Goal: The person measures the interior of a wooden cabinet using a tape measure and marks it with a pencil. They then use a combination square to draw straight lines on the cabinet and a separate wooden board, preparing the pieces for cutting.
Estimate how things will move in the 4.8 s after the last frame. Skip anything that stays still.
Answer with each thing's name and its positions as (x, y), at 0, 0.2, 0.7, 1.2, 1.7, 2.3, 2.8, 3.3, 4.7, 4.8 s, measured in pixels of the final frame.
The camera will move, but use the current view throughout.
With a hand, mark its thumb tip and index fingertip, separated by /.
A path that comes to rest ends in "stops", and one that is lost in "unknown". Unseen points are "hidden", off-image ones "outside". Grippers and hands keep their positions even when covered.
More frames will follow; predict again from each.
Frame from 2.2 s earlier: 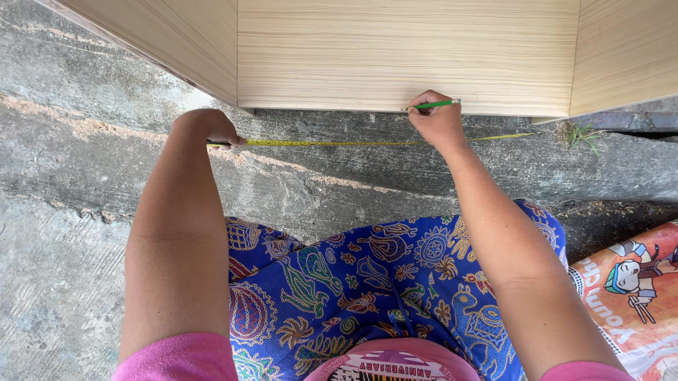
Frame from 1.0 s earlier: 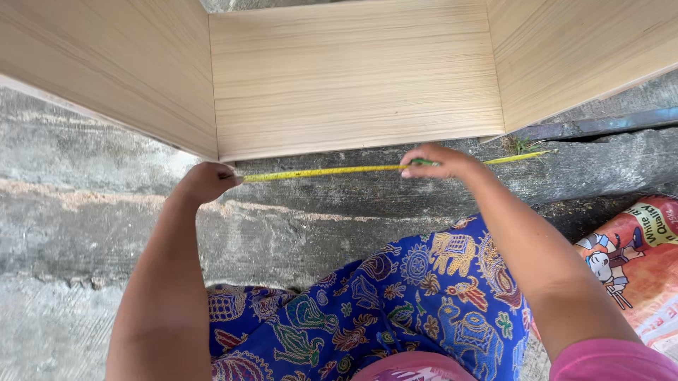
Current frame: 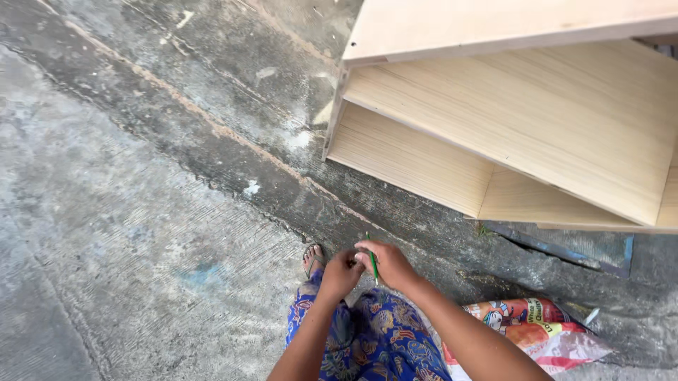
yellow and black tape measure: (354, 260) (339, 305) (319, 337) (390, 363) (123, 157) outside outside outside outside outside
green pencil: (374, 265) (359, 298) (340, 342) (404, 377) (168, 165) outside outside outside outside outside
left hand: (363, 256)/(357, 252) (327, 272)/(351, 288) (314, 330)/(321, 297) outside/(365, 347) (90, 223)/(107, 212) outside outside outside outside outside
right hand: (359, 257)/(354, 246) (338, 288)/(331, 274) (315, 328)/(321, 297) (370, 369)/(384, 327) (125, 167)/(135, 129) outside outside outside outside outside

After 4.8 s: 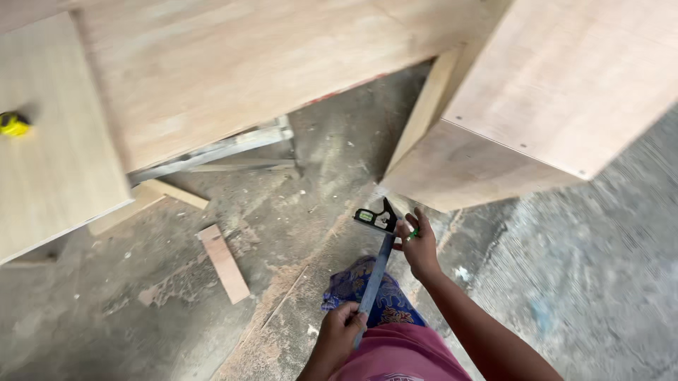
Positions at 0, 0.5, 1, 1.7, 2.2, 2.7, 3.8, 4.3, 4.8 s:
green pencil: (414, 233) (616, 347) outside outside outside outside outside outside (620, 89)
combination square with steel blade and black head: (382, 252) (648, 365) outside outside outside outside outside outside (658, 53)
left hand: (365, 310)/(368, 312) (562, 343)/(561, 346) (671, 269)/outside outside outside (670, 115)/(675, 119) (643, 123)/(648, 123) (646, 112)/(641, 116) (589, 100)/(580, 101)
right hand: (399, 221)/(413, 205) (616, 336)/(593, 322) outside outside outside outside outside outside/(670, 106) (615, 96)/(606, 94)

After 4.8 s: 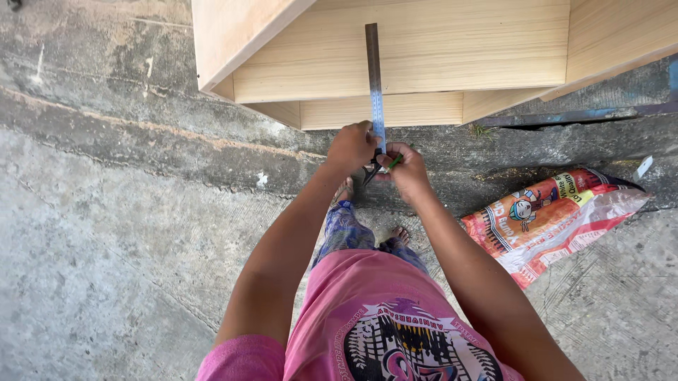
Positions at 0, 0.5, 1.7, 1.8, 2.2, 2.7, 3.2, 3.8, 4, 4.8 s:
green pencil: (394, 163) (389, 115) (390, 121) (390, 120) (390, 121) (390, 120) (391, 119) (391, 119) (392, 116) (410, 109)
combination square with steel blade and black head: (377, 119) (371, 105) (375, 114) (375, 113) (375, 110) (376, 108) (375, 106) (375, 105) (375, 104) (377, 99)
left hand: (372, 140)/(371, 134) (345, 124)/(375, 76) (363, 120)/(371, 96) (364, 119)/(372, 94) (366, 119)/(375, 88) (364, 116)/(380, 74) (360, 123)/(383, 73) stops
right hand: (378, 157)/(383, 151) (374, 104)/(380, 105) (379, 106)/(380, 108) (379, 105)/(380, 107) (381, 106)/(380, 107) (381, 106)/(380, 107) (382, 106)/(381, 107) (380, 106)/(380, 108) (380, 103)/(382, 105) (400, 96)/(398, 88)

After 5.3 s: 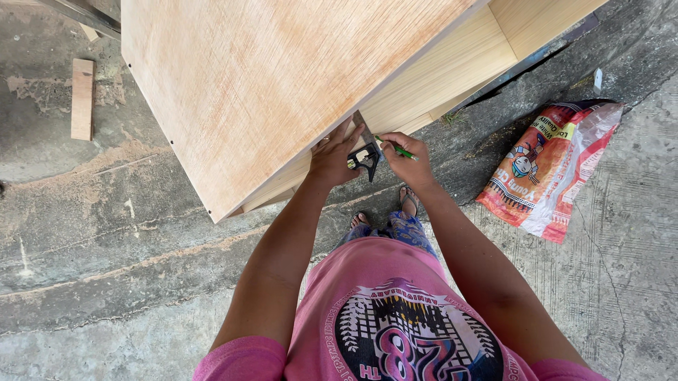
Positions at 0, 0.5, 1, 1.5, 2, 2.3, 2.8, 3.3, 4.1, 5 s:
green pencil: (398, 149) (412, 192) (434, 227) (503, 309) (487, 318) (458, 284) (405, 203) (410, 177) (396, 148) (391, 156)
combination square with steel blade and black head: (367, 143) (359, 139) (347, 127) (472, 241) (470, 303) (419, 253) (383, 170) (378, 148) (366, 136) (367, 134)
left hand: (359, 172)/(364, 125) (351, 172)/(358, 126) (341, 171)/(348, 144) (437, 275)/(449, 257) (443, 319)/(453, 306) (412, 256)/(408, 247) (371, 176)/(364, 173) (368, 156)/(364, 152) (356, 144)/(353, 143) (367, 148)/(360, 128)
right hand: (388, 144)/(381, 139) (403, 180)/(396, 178) (424, 213)/(418, 211) (498, 290)/(490, 280) (477, 306)/(468, 299) (458, 269)/(451, 259) (402, 193)/(407, 184) (409, 178)/(409, 164) (381, 142)/(382, 136) (379, 147)/(379, 144)

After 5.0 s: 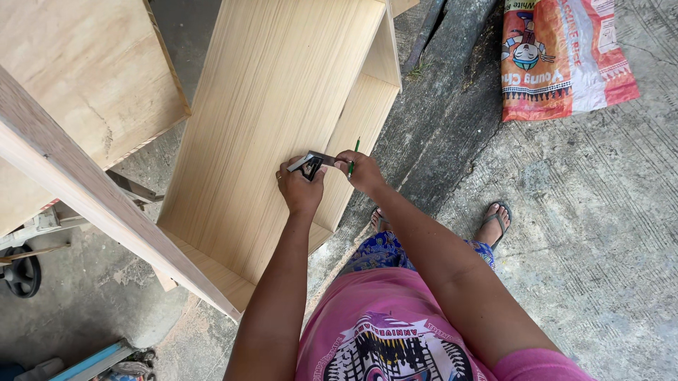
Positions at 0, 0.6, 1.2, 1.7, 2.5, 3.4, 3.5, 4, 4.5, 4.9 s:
green pencil: (353, 160) (336, 174) (335, 180) (334, 186) (330, 186) (332, 190) (332, 189) (330, 188) (330, 188) (344, 185)
combination square with steel blade and black head: (316, 159) (311, 174) stops
left hand: (324, 170)/(304, 160) (316, 186)/(299, 184) (320, 176)/(303, 181) (317, 175)/(299, 181) (318, 176)/(304, 181) stops
right hand: (335, 161)/(335, 158) (322, 182)/(320, 165) (328, 187)/(322, 164) (327, 193)/(321, 172) (321, 193)/(318, 165) (321, 197)/(319, 169) (322, 197)/(319, 168) (321, 200)/(320, 169) (322, 200)/(321, 169) (333, 177)/(330, 167)

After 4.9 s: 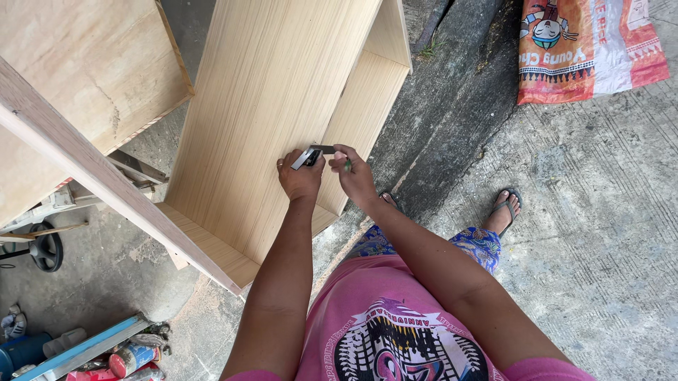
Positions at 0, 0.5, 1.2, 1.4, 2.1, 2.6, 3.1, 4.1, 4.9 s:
green pencil: (347, 163) (357, 150) (346, 149) (345, 143) (390, 175) (433, 177) (420, 168) (391, 160) (390, 140)
combination square with steel blade and black head: (316, 151) (316, 151) (315, 150) (314, 150) (328, 162) (399, 199) (388, 164) (370, 150) (367, 134)
left hand: (323, 153)/(308, 160) (322, 155)/(304, 157) (322, 155)/(305, 157) (322, 155)/(305, 157) (322, 168)/(309, 167) (408, 211)/(393, 197) (400, 193)/(393, 164) (361, 163)/(355, 157) (356, 147)/(356, 144)
right hand: (336, 154)/(334, 145) (342, 143)/(337, 139) (334, 144)/(328, 142) (338, 138)/(329, 137) (381, 173)/(373, 170) (414, 173)/(410, 175) (404, 159)/(406, 162) (384, 160)/(381, 159) (382, 143)/(377, 140)

